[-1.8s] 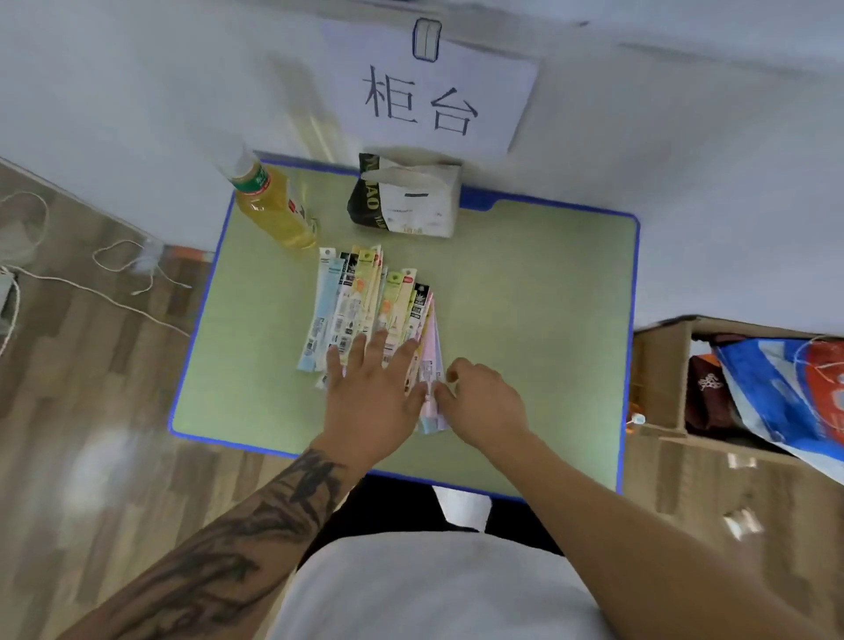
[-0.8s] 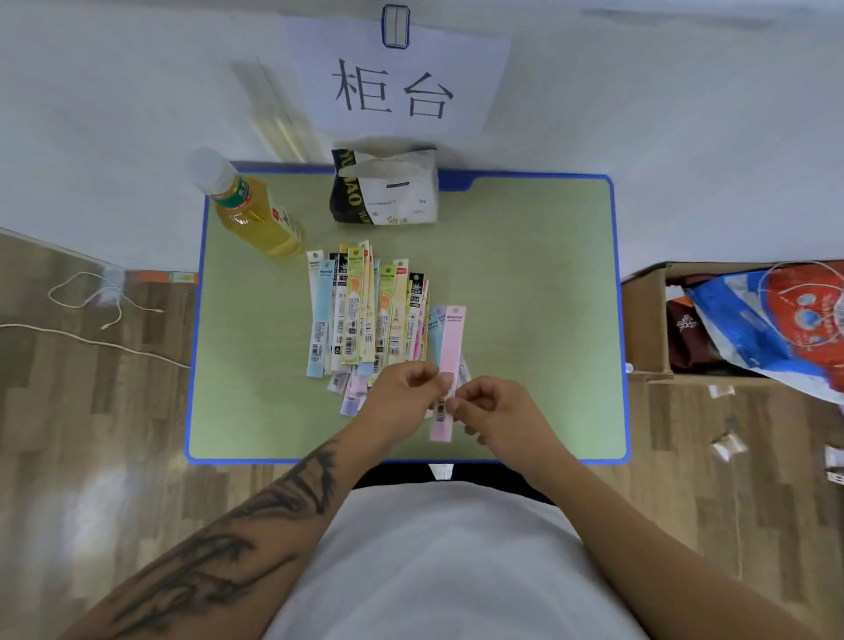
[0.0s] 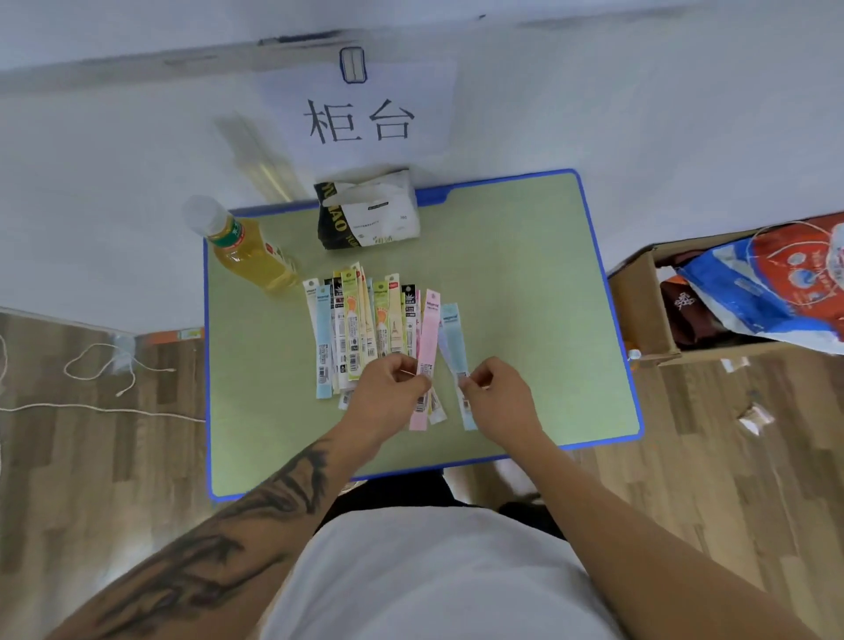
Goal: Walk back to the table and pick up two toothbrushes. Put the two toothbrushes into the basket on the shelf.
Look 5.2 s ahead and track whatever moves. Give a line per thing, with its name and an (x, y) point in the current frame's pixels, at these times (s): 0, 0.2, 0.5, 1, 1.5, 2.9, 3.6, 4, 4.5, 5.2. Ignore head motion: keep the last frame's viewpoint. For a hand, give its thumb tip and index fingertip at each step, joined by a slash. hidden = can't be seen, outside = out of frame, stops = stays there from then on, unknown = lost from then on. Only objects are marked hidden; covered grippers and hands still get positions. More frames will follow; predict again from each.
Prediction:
pink slim toothbrush pack: (426, 359) (480, 362) (704, 461) outside outside hidden hidden hidden hidden hidden
light blue slim toothbrush pack: (458, 366) (542, 397) (838, 545) outside outside hidden hidden hidden hidden hidden
left hand: (426, 376)/(426, 376) (480, 384)/(483, 383) (701, 493)/(706, 487) outside outside unknown
right hand: (465, 376)/(475, 389) (534, 400)/(545, 403) (778, 524)/(771, 522) outside outside unknown

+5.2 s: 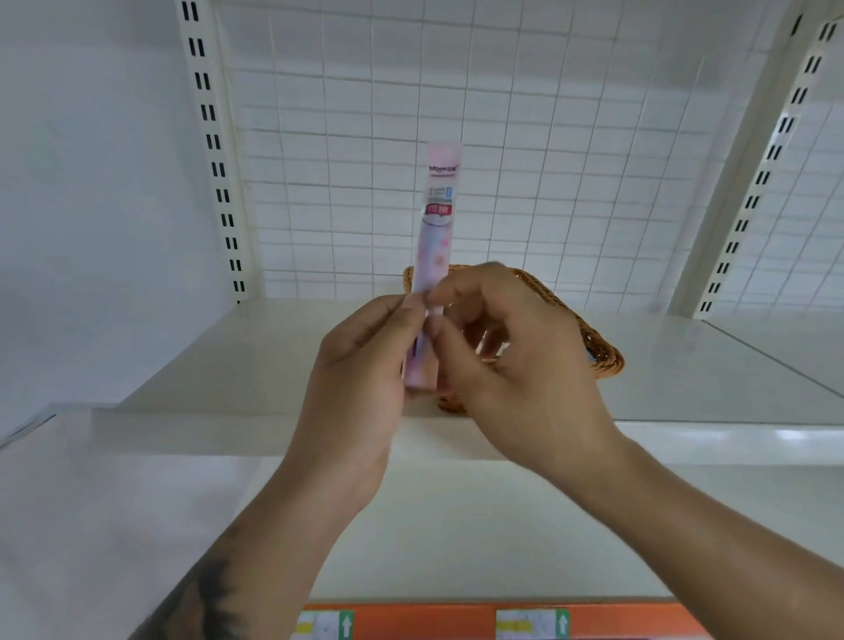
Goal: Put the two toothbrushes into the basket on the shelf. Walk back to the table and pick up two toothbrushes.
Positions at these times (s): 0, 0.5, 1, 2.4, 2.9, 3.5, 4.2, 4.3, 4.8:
pink slim toothbrush pack: (433, 264) (449, 320) (444, 325) hidden hidden hidden hidden hidden hidden
left hand: (410, 305)/(447, 315) (388, 430)/(375, 398) (384, 437)/(370, 400) unknown
right hand: (438, 320)/(437, 305) (470, 326)/(451, 318) (487, 304)/(472, 313) unknown

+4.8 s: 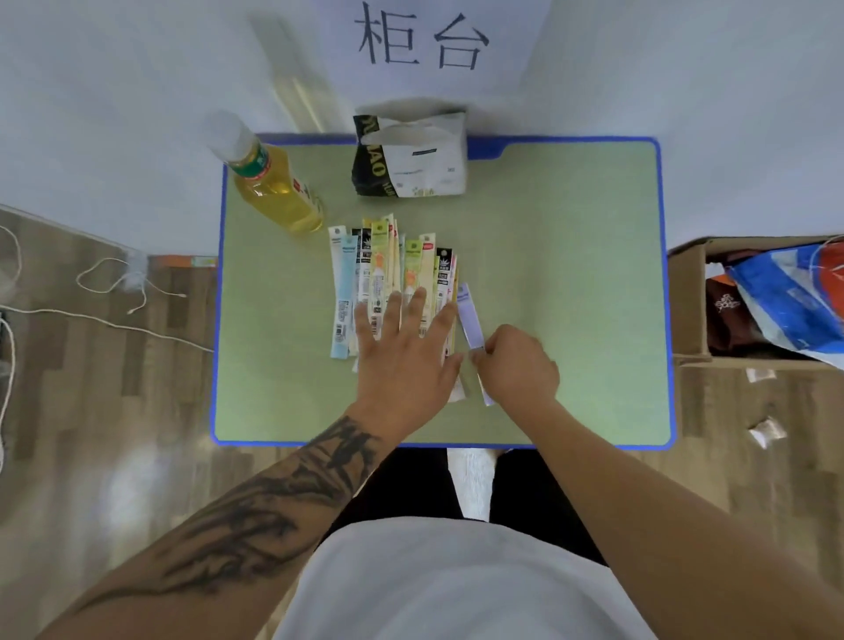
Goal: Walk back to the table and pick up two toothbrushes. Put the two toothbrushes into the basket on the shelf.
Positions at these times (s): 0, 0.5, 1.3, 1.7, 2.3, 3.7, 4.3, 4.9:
lavender slim toothbrush pack: (475, 339) (449, 360) (375, 380) (393, 370) (607, 429) outside outside hidden
cream-yellow toothbrush pack with red logo: (426, 280) (426, 280) (423, 301) (438, 312) (709, 473) outside outside hidden
left hand: (457, 351)/(445, 303) (441, 330)/(437, 331) (373, 361)/(379, 373) (394, 350)/(385, 376) (625, 468)/(651, 466) outside outside unknown
right hand: (484, 351)/(494, 358) (440, 372)/(460, 383) (422, 326)/(437, 332) (441, 338)/(442, 347) (671, 515)/(679, 502) outside outside unknown

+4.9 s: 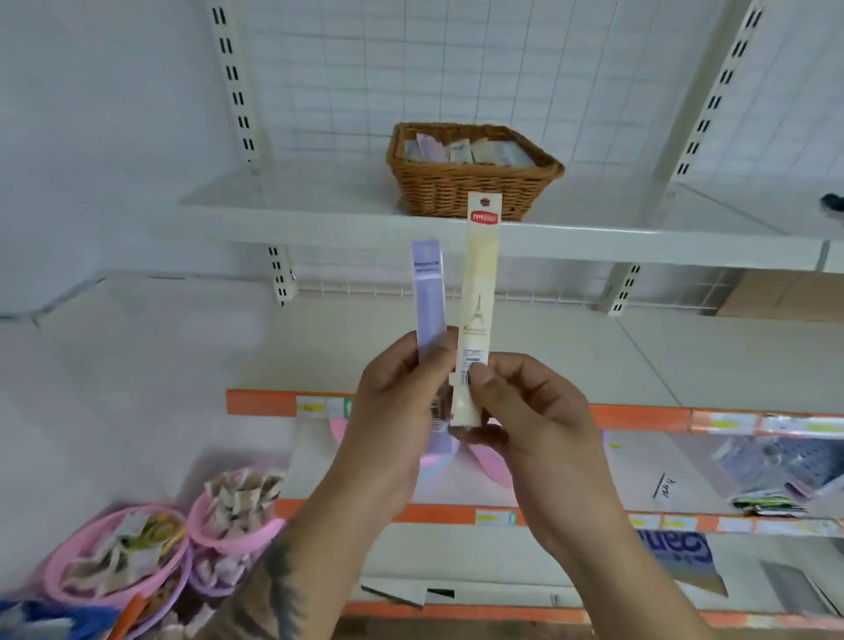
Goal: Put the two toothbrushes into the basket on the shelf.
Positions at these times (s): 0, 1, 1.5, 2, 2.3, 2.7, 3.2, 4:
lavender slim toothbrush pack: (433, 340) (395, 91) (367, 133) (366, 155) (401, 111) (428, 53) (461, 144) (436, 134)
cream-yellow toothbrush pack with red logo: (476, 309) (451, 71) (447, 130) (446, 145) (445, 153) stops
left hand: (449, 340)/(471, 345) (434, 105)/(439, 126) (385, 134)/(406, 150) (356, 122)/(408, 166) (397, 155)/(423, 163) (381, 122)/(400, 145) (386, 237)/(369, 226) (381, 277)/(372, 223)
right hand: (482, 375)/(461, 377) (458, 112)/(429, 125) (463, 129)/(450, 126) (425, 128)/(419, 126) (397, 201)/(392, 192) (443, 104)/(437, 83) (477, 148)/(469, 147) (398, 240)/(420, 182)

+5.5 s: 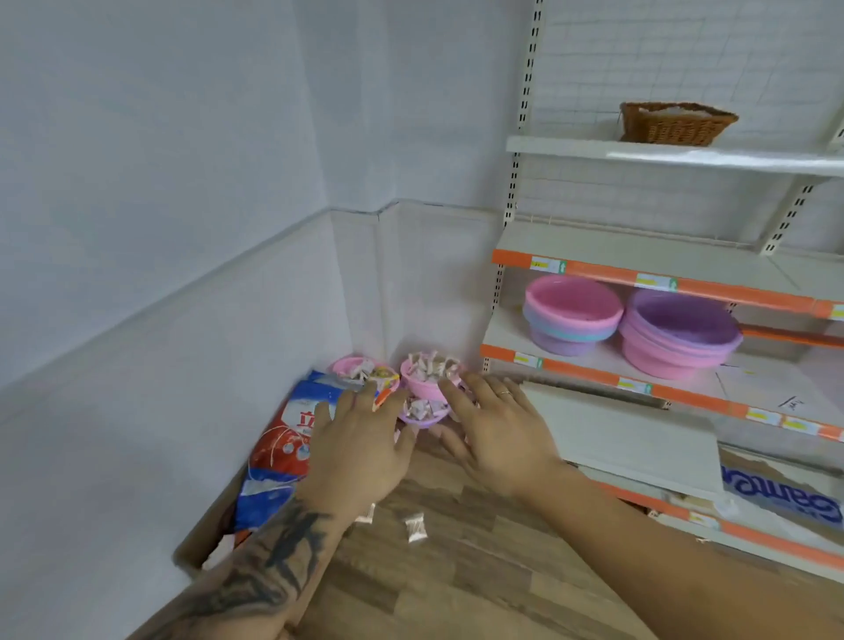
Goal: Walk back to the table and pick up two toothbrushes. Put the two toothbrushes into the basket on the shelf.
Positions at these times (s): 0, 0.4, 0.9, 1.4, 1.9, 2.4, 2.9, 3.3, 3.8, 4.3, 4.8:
left hand: (411, 426)/(406, 387) (212, 553)/(205, 513) outside outside outside outside unknown
right hand: (438, 426)/(450, 391) (243, 555)/(252, 490) outside outside outside outside outside outside outside outside outside

